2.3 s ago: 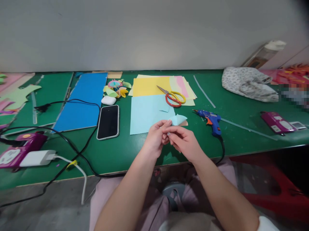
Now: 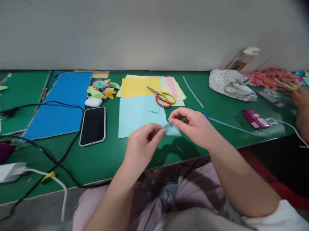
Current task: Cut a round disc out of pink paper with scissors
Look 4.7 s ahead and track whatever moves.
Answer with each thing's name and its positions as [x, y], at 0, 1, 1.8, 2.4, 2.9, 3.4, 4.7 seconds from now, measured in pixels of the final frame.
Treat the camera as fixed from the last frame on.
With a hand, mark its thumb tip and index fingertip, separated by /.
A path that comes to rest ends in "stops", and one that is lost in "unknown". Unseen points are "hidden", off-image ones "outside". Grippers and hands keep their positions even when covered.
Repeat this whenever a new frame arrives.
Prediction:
folded light blue paper craft: [171, 130] [162, 122] [164, 122] [157, 116] [157, 115] [164, 122] [166, 124]
thin light blue paper strip: [170, 122] hidden hidden hidden hidden [164, 115] hidden
thin light blue paper strip: hidden hidden [164, 128] [154, 138] [153, 137] [175, 116] [169, 118]
left hand: [164, 130]/[161, 135] [155, 124]/[155, 129] [160, 126]/[160, 127] [151, 119]/[149, 124] [149, 120]/[149, 124] [157, 126]/[156, 131] [161, 127]/[160, 132]
right hand: [171, 120]/[170, 123] [171, 133]/[170, 137] [162, 139]/[164, 143] [152, 141]/[151, 140] [155, 138]/[153, 142] [174, 116]/[175, 120] [173, 118]/[173, 122]

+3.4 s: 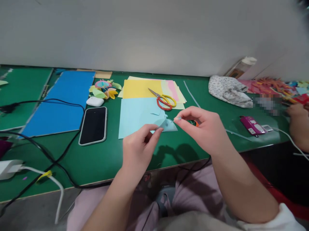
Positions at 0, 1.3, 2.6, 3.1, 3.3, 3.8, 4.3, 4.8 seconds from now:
folded light blue paper craft: [167, 124] [168, 127] [164, 126] [166, 131] [163, 134] [164, 131] [166, 129] [169, 121]
thin light blue paper strip: [166, 117] hidden hidden [161, 122] hidden hidden hidden hidden
thin light blue paper strip: [178, 119] [171, 121] [169, 123] [175, 122] [170, 132] hidden hidden hidden
left hand: [159, 128]/[158, 133] [163, 129]/[161, 134] [164, 129]/[162, 131] [158, 128]/[159, 131] [158, 129]/[156, 133] [162, 127]/[156, 134] [164, 125]/[157, 135] [164, 118]/[161, 128]
right hand: [176, 119]/[177, 123] [175, 121]/[175, 125] [172, 125]/[172, 128] [174, 122]/[175, 126] [170, 132]/[173, 136] [197, 124]/[194, 126] [184, 130]/[179, 124] [177, 126]/[173, 125]

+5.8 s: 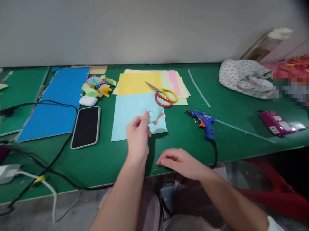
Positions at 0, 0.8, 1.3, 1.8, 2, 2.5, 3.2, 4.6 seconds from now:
folded light blue paper craft: [154, 114] [163, 120] [156, 113] [167, 118] [167, 119] [169, 124] stops
blue hot glue gun: [205, 119] [205, 119] [204, 119] [214, 115] [213, 119] [214, 139] [210, 140] [209, 140]
left hand: [149, 110]/[146, 124] [158, 119]/[159, 132] [153, 110]/[147, 127] [158, 121]/[160, 129] [160, 122]/[159, 132] [167, 127]/[166, 138] [167, 129]/[166, 140] [168, 130]/[166, 141]
right hand: [157, 159]/[157, 165] [191, 138]/[185, 137] [203, 128]/[210, 132] [213, 126]/[206, 130] [212, 130]/[201, 132] [197, 145]/[198, 147] [196, 145]/[201, 153] [196, 146]/[199, 153]

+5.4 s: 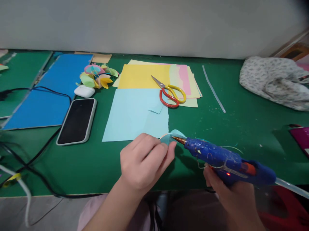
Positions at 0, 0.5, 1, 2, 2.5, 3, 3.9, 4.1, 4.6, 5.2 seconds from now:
folded light blue paper craft: [172, 137] [172, 137] [173, 138] [173, 138] [173, 137] [174, 137] [157, 126] stops
blue hot glue gun: [226, 161] [228, 161] [226, 160] [226, 161] [225, 163] [229, 163] [207, 129] stops
left hand: [169, 141]/[165, 156] [169, 142]/[166, 157] [170, 142]/[167, 157] [170, 142]/[167, 157] [171, 141]/[167, 156] [170, 141]/[167, 154] [146, 124]/[143, 140] [144, 124]/[142, 140] [146, 124]/[142, 142] [146, 125]/[142, 143]
right hand: [204, 166]/[210, 180] [203, 167]/[210, 181] [204, 167]/[210, 182] [204, 167]/[211, 182] [204, 168]/[210, 185] [204, 169]/[210, 180] [213, 136]/[215, 141] [163, 164]/[156, 156] [158, 162]/[154, 160] [159, 160]/[157, 164]

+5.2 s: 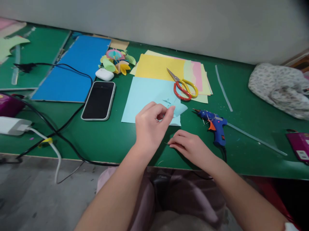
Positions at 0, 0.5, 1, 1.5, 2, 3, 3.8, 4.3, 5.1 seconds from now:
folded light blue paper craft: [178, 109] [173, 105] [175, 104] [176, 107] [177, 108] [180, 107] [185, 117] stops
thin light blue paper strip: [168, 144] [176, 136] [171, 129] [171, 128] [172, 128] [175, 130] [195, 111] [194, 112] [193, 112]
left hand: [169, 108]/[165, 122] [168, 106]/[165, 119] [168, 105]/[166, 116] [171, 107]/[167, 119] [172, 109]/[169, 120] [174, 107]/[170, 120] [188, 118]/[177, 129] stops
right hand: [171, 143]/[168, 146] [184, 134]/[178, 137] [184, 127]/[177, 133] [183, 126]/[175, 131] [183, 128]/[175, 131] [172, 132]/[171, 133] [194, 113]/[193, 118] stops

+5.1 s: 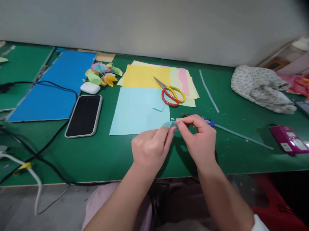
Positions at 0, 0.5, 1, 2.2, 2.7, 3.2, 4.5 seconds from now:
folded light blue paper craft: [170, 125] [170, 125] [172, 125] [182, 130] [184, 131] [186, 136] [171, 121]
thin light blue paper strip: [172, 119] [172, 119] [172, 118] [176, 119] [177, 119] [181, 123] [168, 112]
thin light blue paper strip: [178, 120] [177, 119] [178, 118] [184, 119] [184, 120] [188, 124] [174, 112]
left hand: [172, 126]/[165, 138] [171, 126]/[164, 137] [172, 127]/[167, 133] [171, 129]/[171, 136] [172, 130]/[171, 137] [175, 133]/[173, 141] [164, 123]/[163, 130]
right hand: [179, 121]/[178, 127] [179, 121]/[177, 124] [180, 122]/[180, 128] [186, 119]/[183, 121] [206, 114]/[202, 116] [188, 128]/[185, 128] [196, 134]/[192, 134]

